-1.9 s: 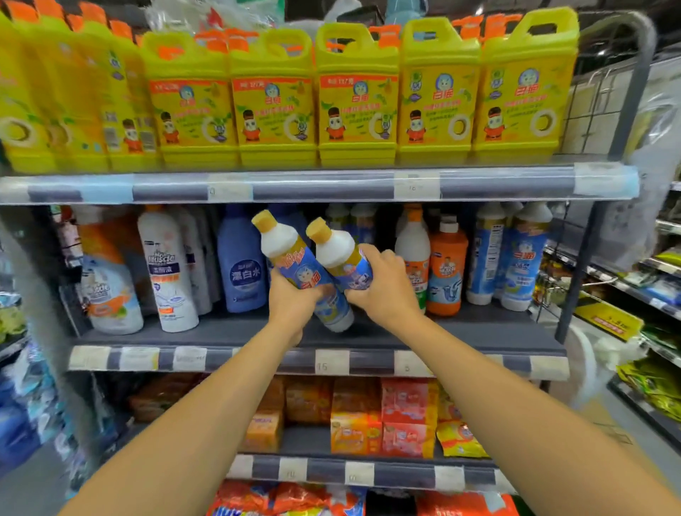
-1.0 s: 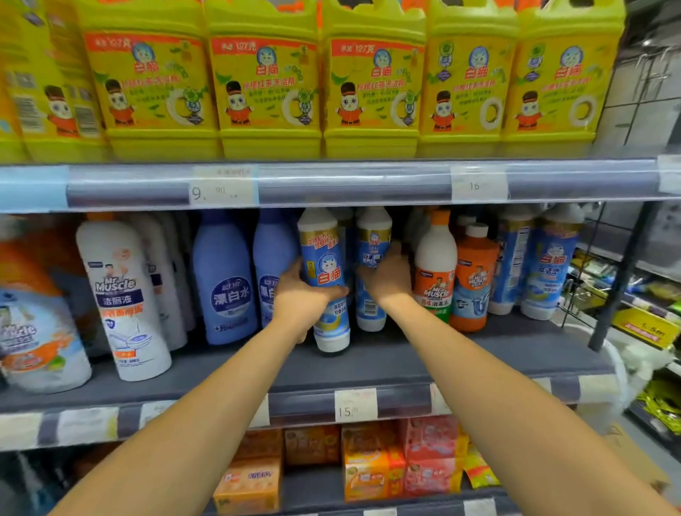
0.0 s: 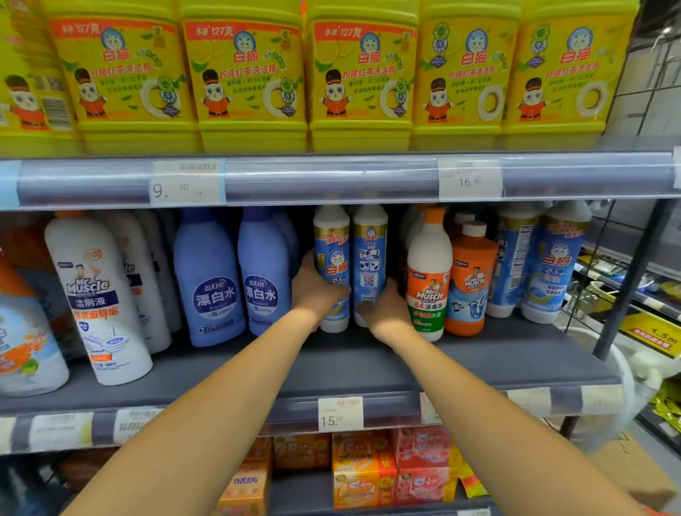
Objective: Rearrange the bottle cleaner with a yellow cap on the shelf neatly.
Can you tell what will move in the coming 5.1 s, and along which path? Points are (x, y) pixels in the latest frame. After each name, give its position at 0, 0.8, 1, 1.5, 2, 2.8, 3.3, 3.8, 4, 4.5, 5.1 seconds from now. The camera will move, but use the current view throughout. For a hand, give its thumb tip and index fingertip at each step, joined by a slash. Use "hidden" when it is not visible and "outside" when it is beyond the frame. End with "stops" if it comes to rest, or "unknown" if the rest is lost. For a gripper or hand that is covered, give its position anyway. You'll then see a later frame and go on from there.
white cleaner bottle with yellow cap: (512, 259) (512, 259) (512, 259) (512, 259) (512, 259) (512, 259) (509, 253) (505, 254) (506, 252) (518, 252) (560, 284)
white cleaner bottle with yellow cap: (555, 262) (555, 262) (555, 262) (555, 262) (555, 262) (555, 262) (554, 256) (552, 258) (571, 263) (617, 285) (656, 295)
left hand: (351, 289)/(327, 258) (346, 314)/(329, 294) (344, 314)/(327, 294) (352, 336)/(347, 318) (450, 375)/(427, 335) (556, 344)/(530, 305) (527, 289)/(492, 267) (509, 278)/(486, 264) (504, 270)/(483, 259) (538, 281)/(503, 263) (594, 317)/(537, 264)
right hand: (357, 303)/(377, 282) (354, 307)/(374, 289) (355, 308)/(375, 288) (355, 334)/(364, 317) (494, 370)/(487, 339) (587, 334)/(585, 304) (539, 265)/(571, 246) (533, 256)/(567, 241) (543, 276)/(576, 249) (579, 294)/(626, 268) (620, 317)/(650, 272)

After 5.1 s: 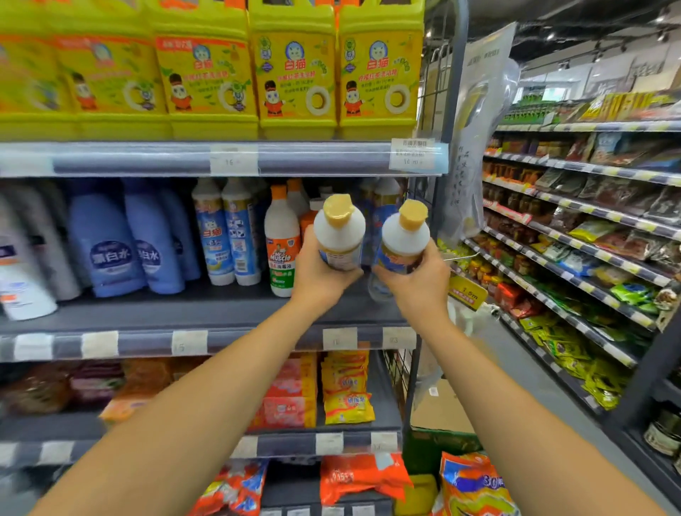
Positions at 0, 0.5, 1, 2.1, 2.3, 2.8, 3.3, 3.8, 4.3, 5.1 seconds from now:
white cleaner bottle with yellow cap: (339, 243) (202, 265) (141, 290) (195, 242) (201, 241) stops
white cleaner bottle with yellow cap: (400, 250) (290, 266) (225, 284) (237, 240) (236, 241) (239, 239) (238, 238) stops
white cleaner bottle with yellow cap: (386, 207) (386, 207) (386, 207) (386, 207) (386, 207) (386, 207) (386, 207) (386, 207) (386, 207) (385, 224)
left hand: (365, 267)/(333, 229) (239, 298)/(217, 266) (168, 291)/(166, 282) (216, 256)/(201, 237) (220, 258)/(205, 237) (222, 289)/(212, 268) (226, 285)/(209, 267) (217, 299)/(197, 290) (324, 306)/(330, 283) (354, 309)/(350, 303)
right hand: (371, 265)/(401, 234) (272, 273)/(296, 238) (212, 258)/(228, 254) (220, 231)/(249, 218) (222, 243)/(248, 229) (231, 282)/(255, 267) (232, 286)/(255, 270) (244, 298)/(262, 279) (356, 292)/(368, 264) (367, 231)/(392, 220)

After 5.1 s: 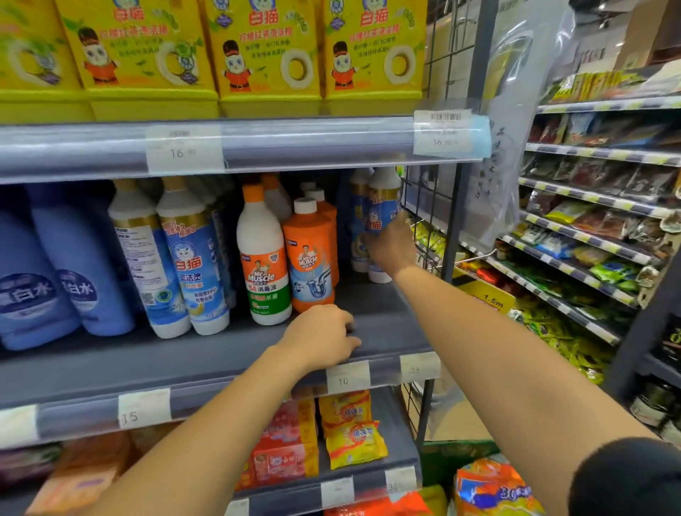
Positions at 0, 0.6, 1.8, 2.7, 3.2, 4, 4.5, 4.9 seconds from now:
white cleaner bottle with yellow cap: (382, 223) (384, 238) (465, 272) (459, 300) (293, 348) (160, 298) (153, 277) (168, 274)
white cleaner bottle with yellow cap: (360, 220) (360, 220) (364, 219) (367, 271) (219, 327) (93, 296) (112, 282) (135, 275)
left hand: (358, 336)/(351, 327) (347, 292)/(349, 280) (370, 228)/(355, 233) (389, 288)/(369, 281) (249, 356)/(244, 339) (134, 321)/(119, 298) (159, 314)/(127, 288) (172, 317)/(141, 283)
right hand: (362, 234)/(389, 218) (360, 263)/(384, 230) (436, 286)/(449, 263) (427, 310)/(438, 284) (268, 359)/(309, 313) (151, 285)/(171, 271) (151, 293)/(172, 253) (168, 290)/(187, 257)

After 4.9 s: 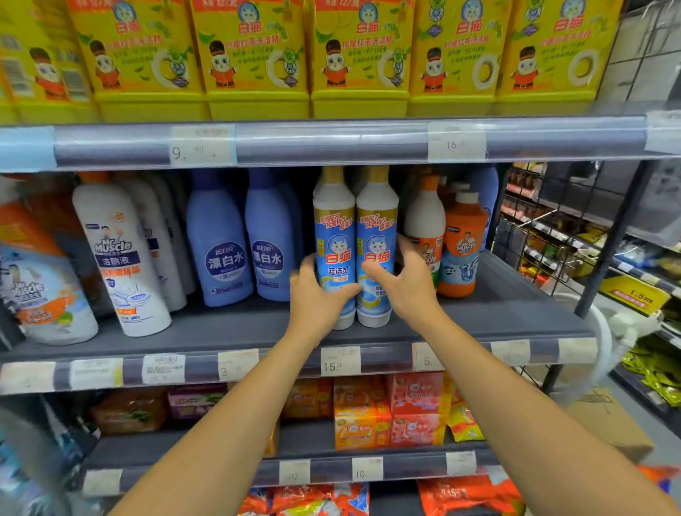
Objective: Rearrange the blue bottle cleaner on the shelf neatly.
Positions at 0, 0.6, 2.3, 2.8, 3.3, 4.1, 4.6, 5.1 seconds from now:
blue bleach bottle: (219, 240) (219, 240) (218, 237) (199, 263) (259, 401) (461, 413) (471, 330) (504, 295)
blue bleach bottle: (271, 237) (271, 237) (272, 239) (265, 263) (400, 386) (626, 359) (547, 256) (511, 225)
left hand: (361, 286)/(328, 256) (356, 312)/(329, 287) (239, 262)/(229, 267) (227, 296)/(213, 281) (292, 484)/(284, 427) (500, 479)/(458, 431) (492, 367)/(466, 350) (525, 331)/(498, 317)
right hand: (364, 262)/(378, 235) (362, 314)/(381, 284) (252, 267)/(275, 254) (240, 291)/(271, 274) (383, 448)/(389, 397) (612, 393)/(606, 371) (533, 277)/(537, 270) (498, 245)/(516, 235)

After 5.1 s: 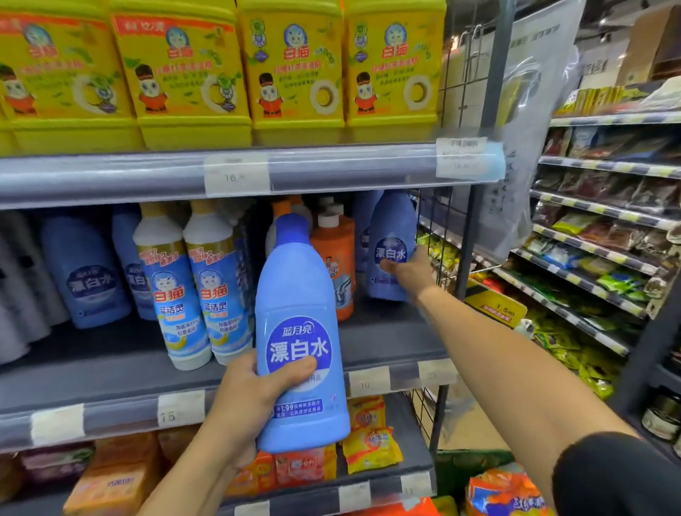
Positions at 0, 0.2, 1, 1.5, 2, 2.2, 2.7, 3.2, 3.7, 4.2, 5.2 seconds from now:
blue bleach bottle: (298, 335) (316, 326) (345, 312) (395, 276) (398, 262) (398, 261) (398, 255) (389, 245) (388, 242) stops
blue bleach bottle: (392, 245) (379, 238) (376, 235) hidden hidden hidden hidden hidden hidden hidden hidden
left hand: (318, 373)/(316, 355) (330, 364)/(324, 346) (362, 355)/(347, 336) (402, 309)/(395, 296) (403, 301)/(390, 277) (405, 308)/(383, 282) (422, 291)/(356, 267) (415, 272)/(364, 269) (411, 270)/(363, 263) (402, 317)/(387, 306) (29, 400)/(35, 358)
right hand: (380, 265)/(398, 254) (374, 261)/(393, 243) (385, 279)/(390, 274) (406, 392)/(416, 350) (405, 391)/(415, 351) (405, 390)/(415, 350) (405, 393)/(415, 353) (404, 397)/(416, 354) (404, 396)/(415, 354) (406, 394)/(416, 352) (51, 393)/(95, 338)

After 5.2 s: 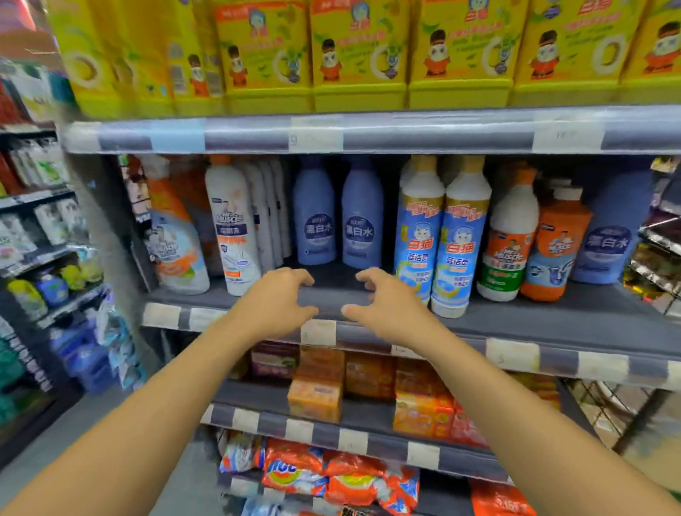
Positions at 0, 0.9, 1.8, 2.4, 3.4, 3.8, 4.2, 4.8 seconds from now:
blue bleach bottle: (314, 213) (313, 213) (315, 219) (298, 286) (622, 425) (657, 363) (657, 323) (655, 305)
blue bleach bottle: (362, 215) (360, 216) (353, 221) (385, 290) outside outside outside (643, 239)
left hand: (317, 307)/(311, 278) (325, 236)/(305, 226) (330, 240)/(317, 234) (320, 316)/(300, 303) (649, 500)/(570, 429) outside/(601, 378) outside/(607, 342) (672, 353)/(611, 327)
right hand: (340, 305)/(355, 271) (344, 235)/(375, 226) (339, 236)/(355, 237) (368, 308)/(381, 302) outside outside (660, 283)/(679, 258) (618, 274)/(637, 251)

